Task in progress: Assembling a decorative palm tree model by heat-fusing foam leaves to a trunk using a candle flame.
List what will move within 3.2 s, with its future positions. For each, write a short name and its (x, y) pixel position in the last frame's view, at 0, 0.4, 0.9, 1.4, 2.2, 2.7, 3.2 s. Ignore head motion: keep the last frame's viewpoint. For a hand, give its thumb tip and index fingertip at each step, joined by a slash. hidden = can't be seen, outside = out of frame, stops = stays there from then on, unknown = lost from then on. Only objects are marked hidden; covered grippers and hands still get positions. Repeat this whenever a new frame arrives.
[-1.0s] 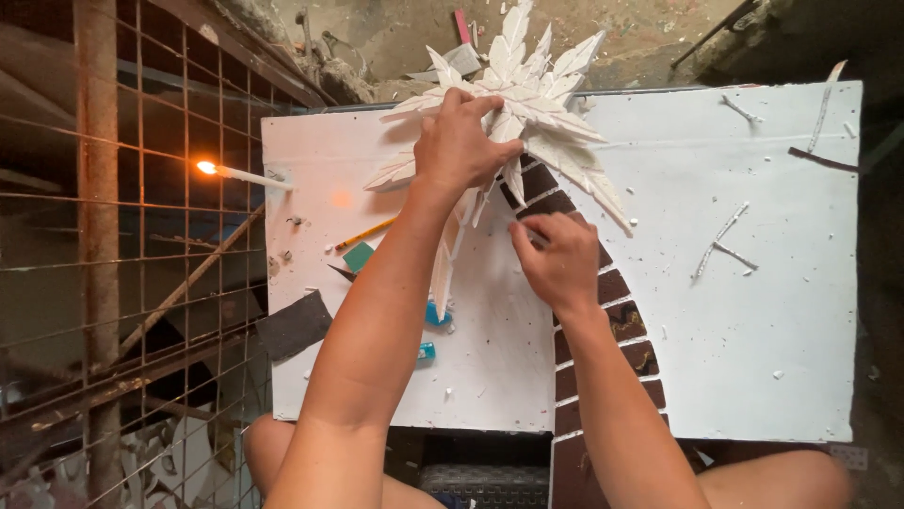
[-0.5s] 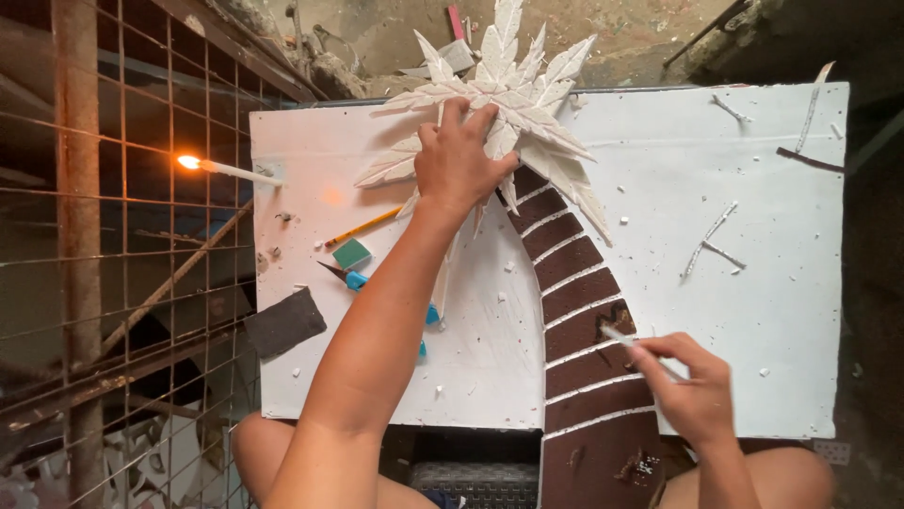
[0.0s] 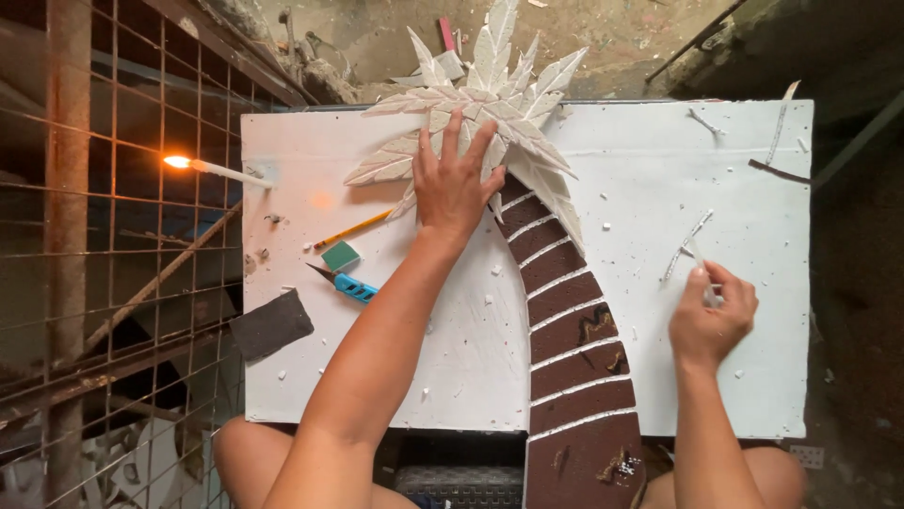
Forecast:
translucent glue stick: (703, 274) (685, 233) (687, 242) stops
left hand: (500, 168)/(491, 124) (496, 166)/(497, 139) stops
right hand: (704, 271)/(703, 268) (688, 236)/(695, 224) (607, 250)/(599, 237) (617, 224)/(607, 213) (624, 228)/(607, 211) stops

